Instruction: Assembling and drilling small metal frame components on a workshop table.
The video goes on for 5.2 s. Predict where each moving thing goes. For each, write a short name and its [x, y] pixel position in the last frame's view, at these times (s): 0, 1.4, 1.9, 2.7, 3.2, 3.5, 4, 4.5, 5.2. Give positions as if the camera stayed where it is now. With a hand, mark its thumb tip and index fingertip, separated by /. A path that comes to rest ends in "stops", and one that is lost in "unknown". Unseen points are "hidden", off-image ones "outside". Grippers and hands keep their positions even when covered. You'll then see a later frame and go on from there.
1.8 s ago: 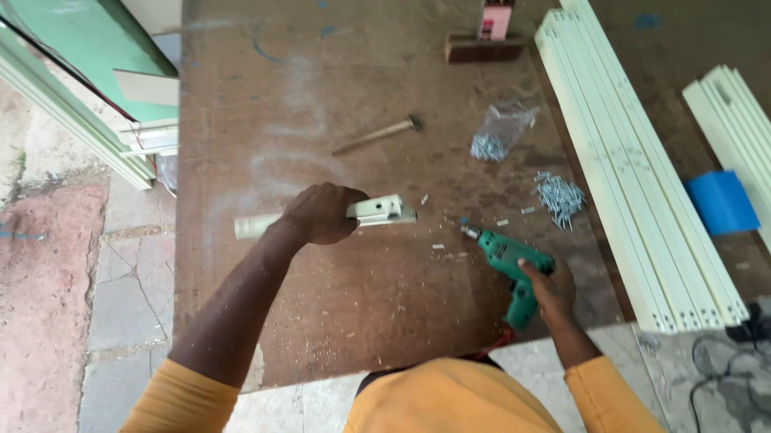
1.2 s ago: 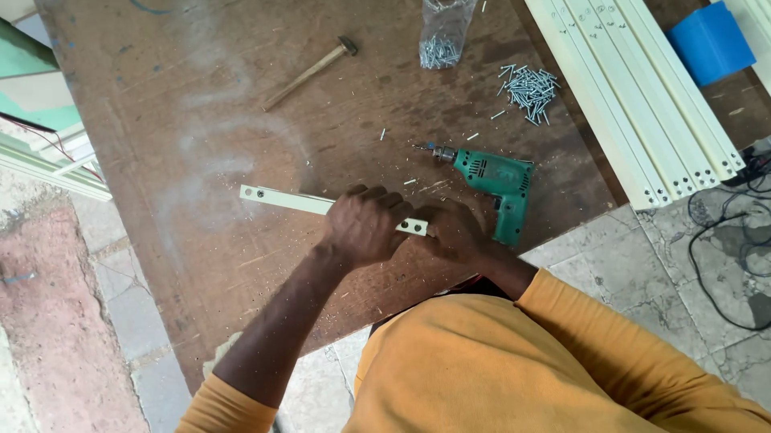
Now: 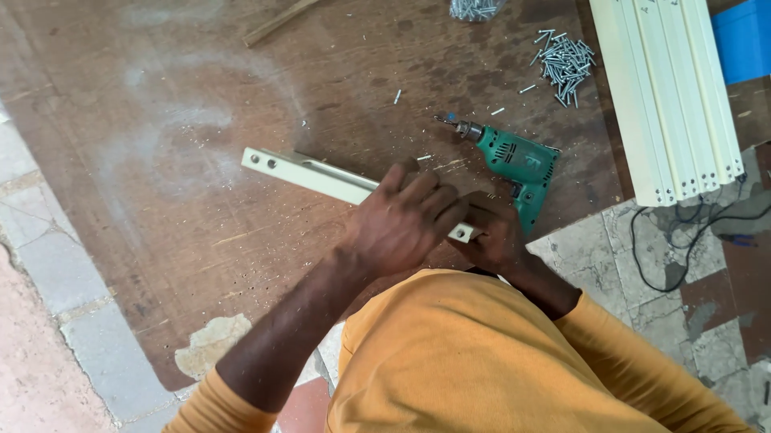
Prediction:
cream rectangular metal frame: [355, 194] [339, 152] [351, 149] [348, 135] [333, 155] [334, 156] [348, 180] [399, 213] [382, 221]
silver screw: hidden hidden [489, 160] [416, 170] [435, 161] [445, 201] hidden hidden [427, 189]
left hand: [450, 222]/[452, 208] [376, 191]/[381, 181] [392, 194]/[396, 185] [388, 188]/[397, 178] [380, 201]/[388, 186] [384, 206]/[389, 192] [312, 178]/[352, 182] [313, 220]/[356, 217] [356, 235]/[336, 219]
right hand: [446, 231]/[450, 214] [535, 103]/[534, 100] [493, 155]/[490, 139] [440, 150]/[410, 168] [431, 165]/[430, 151] [457, 208]/[458, 195] [423, 245]/[421, 212] [424, 231]/[426, 202] [392, 177]/[407, 200]

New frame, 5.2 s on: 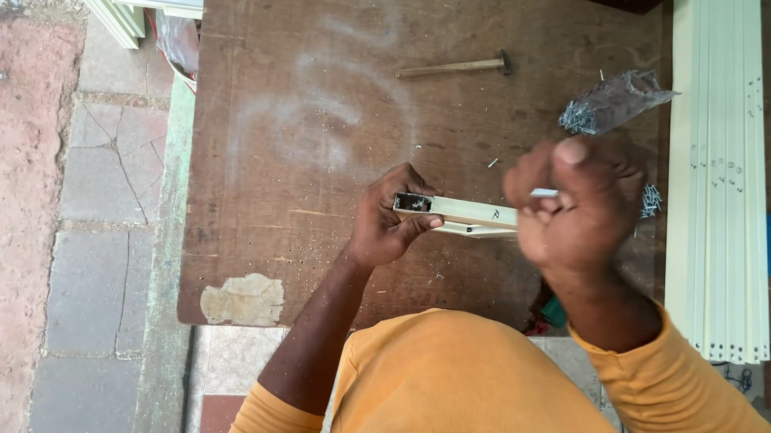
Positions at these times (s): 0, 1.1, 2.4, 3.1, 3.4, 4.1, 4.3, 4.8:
cream rectangular metal frame: [472, 218] [394, 190] [423, 163] [427, 164] [423, 160] [438, 162] [435, 160] [447, 159]
silver screw: [545, 192] hidden hidden [491, 239] [476, 241] [502, 236] [493, 237] hidden
left hand: [445, 222]/[432, 203] [477, 244]/[484, 211] [451, 211]/[447, 194] [453, 211]/[455, 211] [445, 206]/[454, 210] [450, 209]/[457, 218] [457, 209]/[459, 221] [467, 208]/[469, 216]
right hand: [518, 175]/[522, 196] [477, 248]/[485, 224] [471, 254]/[469, 237] [503, 241]/[504, 235] [488, 249]/[486, 243] [511, 244]/[511, 237] [506, 245]/[504, 238] [482, 258]/[496, 252]

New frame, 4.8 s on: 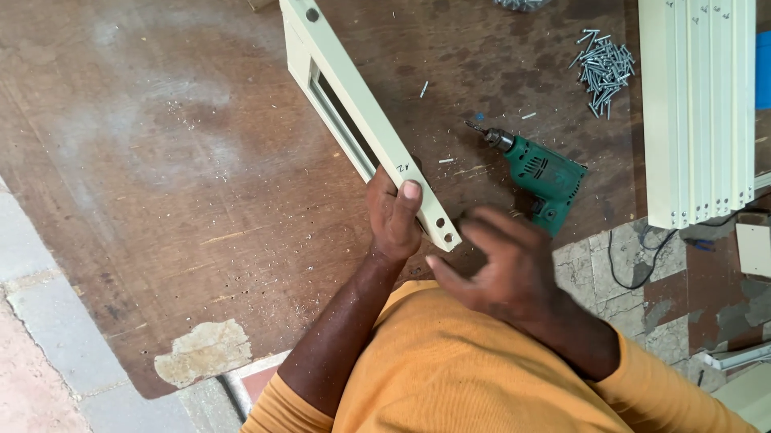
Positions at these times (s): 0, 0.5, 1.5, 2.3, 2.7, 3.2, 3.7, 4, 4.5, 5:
cream rectangular metal frame: [363, 123] [368, 126] [366, 128] [360, 132] [365, 130] [360, 130] [360, 130] [358, 129] [357, 135] [343, 136]
silver screw: hidden hidden hidden hidden [488, 223] [451, 247] hidden hidden hidden hidden
left hand: [408, 187]/[417, 182] [412, 211]/[424, 200] [431, 228]/[440, 216] [409, 173]/[412, 186] [417, 177]/[416, 185] [418, 176]/[413, 181] [421, 176]/[417, 182] [420, 176]/[415, 181] [414, 178]/[411, 182] [400, 188]/[393, 186]
right hand: [443, 250]/[458, 234] [433, 247]/[458, 241] [438, 246]/[460, 241] [436, 264]/[456, 244] [500, 248]/[489, 232] [465, 251]/[467, 238] [440, 240]/[429, 227] [436, 240]/[428, 228] [439, 239]/[442, 216] [624, 117]/[626, 110]

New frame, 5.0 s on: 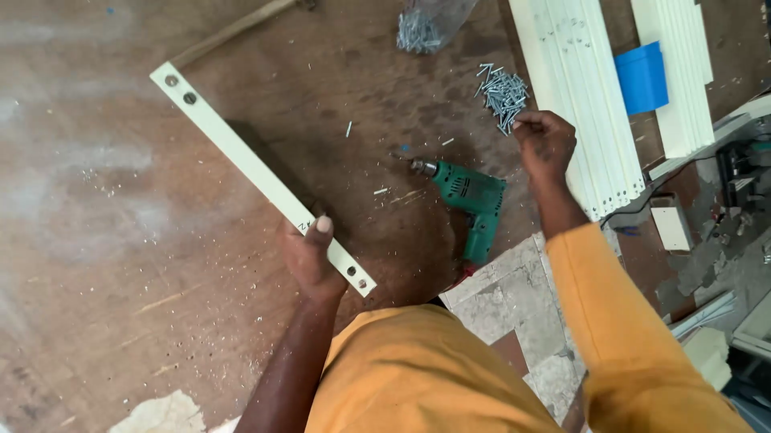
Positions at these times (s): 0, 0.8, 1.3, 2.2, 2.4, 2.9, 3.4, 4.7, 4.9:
cream rectangular metal frame: [261, 178] [277, 163] [279, 168] [281, 170] [280, 170] [281, 169] [281, 168] [296, 163] [294, 166]
green electric drill: [469, 192] [469, 192] [469, 192] [469, 192] [469, 192] [469, 192] [474, 181] [549, 240] [513, 248]
silver screw: hidden [453, 179] [390, 252] [369, 268] hidden hidden hidden hidden hidden
left hand: [326, 218]/[321, 217] [340, 202]/[339, 201] [335, 203]/[336, 202] [340, 198]/[341, 201] [340, 200]/[341, 204] [341, 202]/[342, 204] [339, 200]/[339, 199] [357, 191]/[368, 203] [357, 193]/[370, 205]
right hand: [513, 127]/[513, 121] [461, 175]/[458, 161] [405, 262]/[402, 254] [370, 271]/[366, 260] [374, 274]/[371, 265] [426, 216]/[425, 207] [467, 227]/[492, 184] [591, 293]/[544, 185] [540, 302]/[483, 200]

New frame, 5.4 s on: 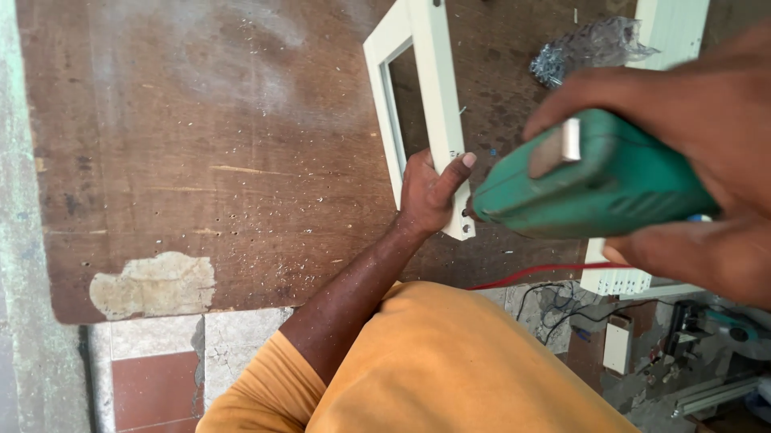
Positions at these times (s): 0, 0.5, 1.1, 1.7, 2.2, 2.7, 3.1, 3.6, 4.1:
cream rectangular metal frame: [419, 111] [418, 113] [418, 115] [419, 116] [414, 111] [418, 105] [438, 88] [460, 46] [466, 8]
green electric drill: [590, 180] [640, 236] [630, 270] [612, 232] [678, 253] [649, 272] [682, 292] [555, 110] hidden
left hand: [473, 157]/[463, 179] [471, 162]/[456, 187] [462, 166]/[452, 180] [461, 164]/[454, 176] [456, 159]/[445, 176] [453, 151]/[437, 173] [464, 160]/[453, 164] [457, 92]/[461, 104] [455, 63]/[479, 53]
right hand: [612, 242]/[553, 129] [635, 290]/[628, 199] [618, 288]/[587, 227] [604, 263]/[562, 190] [647, 294]/[613, 204] [635, 313]/[565, 216] [622, 311]/[580, 201] [603, 181]/[601, 112] unknown

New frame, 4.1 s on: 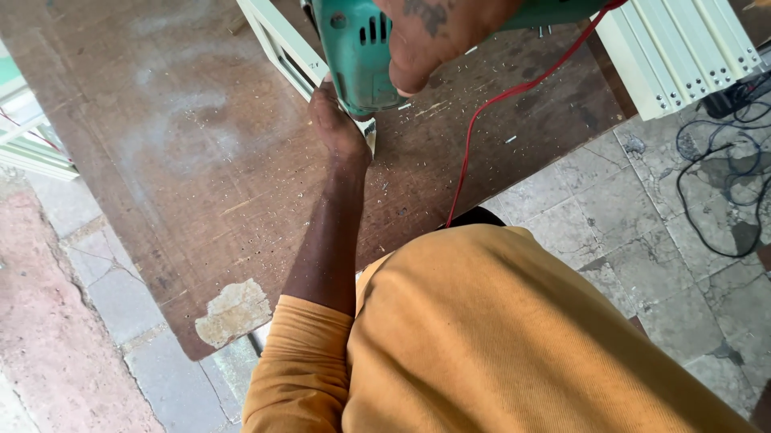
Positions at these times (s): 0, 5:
cream rectangular metal frame: [296, 58] [310, 72]
left hand: [312, 91]/[343, 69] [329, 85]/[346, 107]

